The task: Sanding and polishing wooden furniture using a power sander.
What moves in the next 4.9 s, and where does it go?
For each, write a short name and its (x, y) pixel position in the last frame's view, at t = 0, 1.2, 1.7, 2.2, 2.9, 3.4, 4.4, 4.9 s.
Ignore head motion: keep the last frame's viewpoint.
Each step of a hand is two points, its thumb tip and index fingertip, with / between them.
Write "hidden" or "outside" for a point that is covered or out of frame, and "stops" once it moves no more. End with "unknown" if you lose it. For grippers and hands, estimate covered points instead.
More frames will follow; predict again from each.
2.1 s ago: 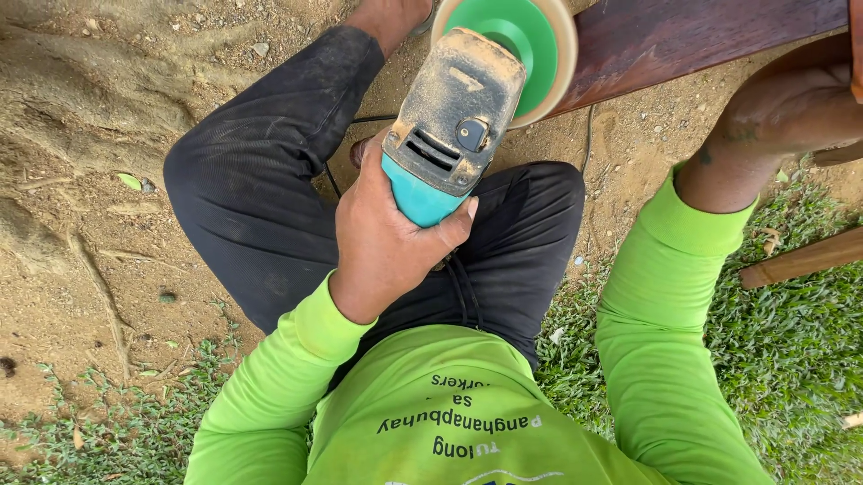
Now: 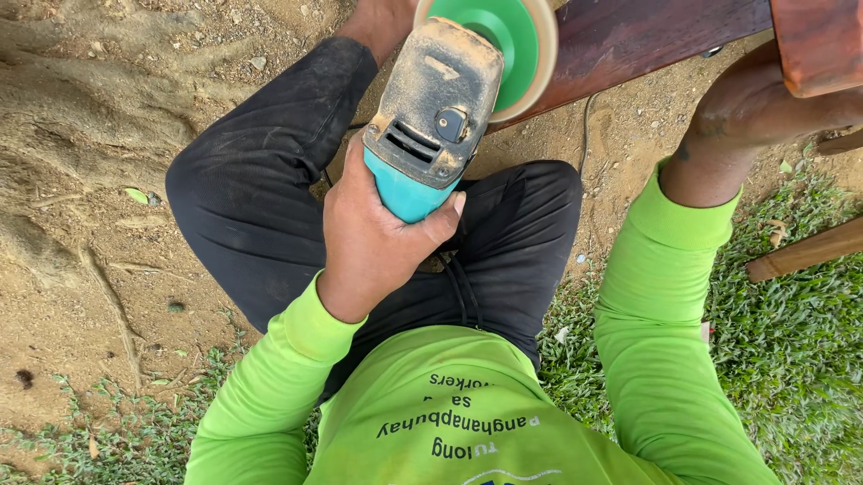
teal power sander with green disc: (438, 104) (445, 100) (416, 101) (443, 78) (441, 74) (447, 71) (463, 83) (450, 89)
reddish-brown wooden furniture piece: hidden (682, 25) (673, 26) (669, 25) (660, 23) stops
left hand: (463, 201)/(400, 129) (471, 201)/(404, 121) (445, 193)/(389, 134) (471, 185)/(406, 106) (469, 179)/(403, 104) (475, 179)/(409, 105) (484, 194)/(420, 115) (480, 195)/(417, 121)

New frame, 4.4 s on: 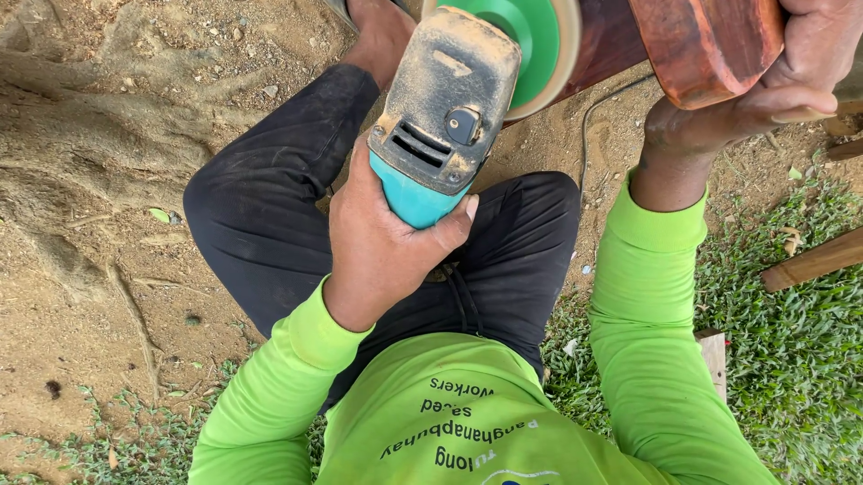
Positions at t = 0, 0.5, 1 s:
teal power sander with green disc: (450, 101) (439, 107) (424, 110)
right hand: (825, 142)/outside (814, 116)/outside (761, 98)/(852, 70)

